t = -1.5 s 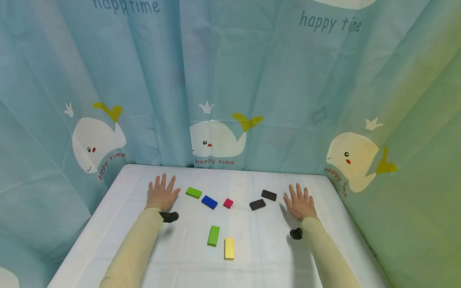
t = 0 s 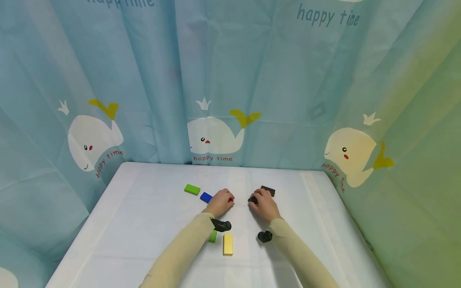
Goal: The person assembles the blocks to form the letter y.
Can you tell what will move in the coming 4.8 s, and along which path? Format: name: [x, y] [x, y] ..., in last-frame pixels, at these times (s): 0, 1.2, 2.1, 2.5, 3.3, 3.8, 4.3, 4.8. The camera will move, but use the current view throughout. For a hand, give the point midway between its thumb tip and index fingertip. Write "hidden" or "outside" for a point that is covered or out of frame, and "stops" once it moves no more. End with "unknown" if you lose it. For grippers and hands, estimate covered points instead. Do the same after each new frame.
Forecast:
small pink cube: [231, 200] [244, 203] stops
dark brown block: [254, 200] [265, 192] [259, 193] [258, 193] [256, 194] [253, 194] stops
left hand: [243, 201] [254, 203] stops
right hand: [260, 200] [273, 192] [267, 193] [265, 193] [263, 192] stops

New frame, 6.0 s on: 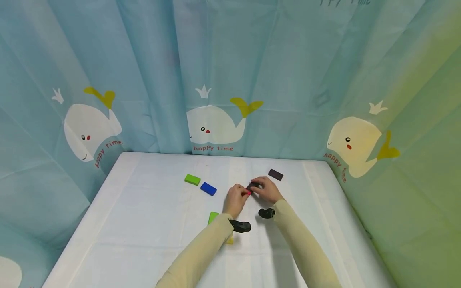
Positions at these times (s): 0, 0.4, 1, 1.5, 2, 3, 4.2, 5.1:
dark brown block: [276, 174] [274, 173] [274, 173] [271, 174] [268, 175] [262, 176] stops
right hand: [261, 184] [279, 172] [283, 173] [277, 173] [275, 175] [269, 176] stops

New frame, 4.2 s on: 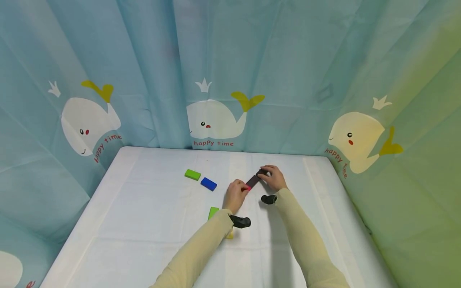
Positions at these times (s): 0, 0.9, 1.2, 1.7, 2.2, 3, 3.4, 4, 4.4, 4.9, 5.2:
left hand: [258, 190] [258, 190] [258, 190] [258, 190] [258, 190] [258, 190] [258, 190] [258, 190] [256, 187] [211, 178] [211, 180]
right hand: [269, 172] [268, 172] [268, 172] [268, 173] [268, 173] [267, 172] [267, 172] [268, 171] [267, 175] [260, 182] [258, 184]

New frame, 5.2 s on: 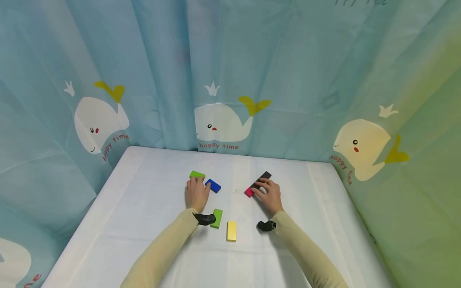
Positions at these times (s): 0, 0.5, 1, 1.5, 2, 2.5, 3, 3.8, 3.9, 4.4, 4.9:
blue block: [213, 186] [214, 186] [216, 185] [221, 183] [236, 180] [237, 179] [237, 179] [242, 183] stops
left hand: [216, 181] [220, 180] [224, 180] [231, 181] [246, 178] [247, 178] [247, 178] [252, 182] stops

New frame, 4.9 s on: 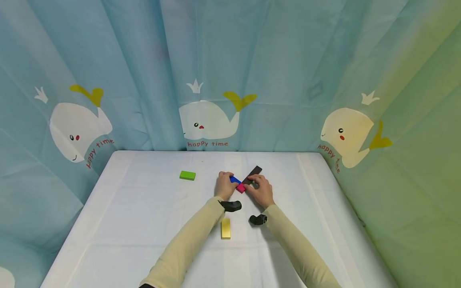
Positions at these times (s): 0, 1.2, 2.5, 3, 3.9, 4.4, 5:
green block: [187, 175] [187, 175] [186, 174] [187, 173] [209, 168] [214, 169] [221, 172]
left hand: [245, 179] [245, 179] [195, 173] [196, 171] [218, 167] [222, 168] [229, 170]

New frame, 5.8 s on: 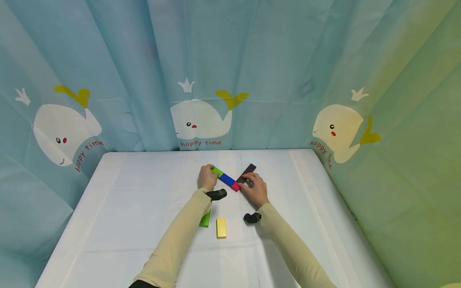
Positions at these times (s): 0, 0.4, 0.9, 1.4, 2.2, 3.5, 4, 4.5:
yellow block: [221, 228] [221, 228] [221, 228] [221, 228] [221, 228] [221, 228] [222, 227] [221, 215]
left hand: [225, 170] [225, 170] [225, 170] [221, 168] [234, 204] [233, 231] [234, 228] [233, 216]

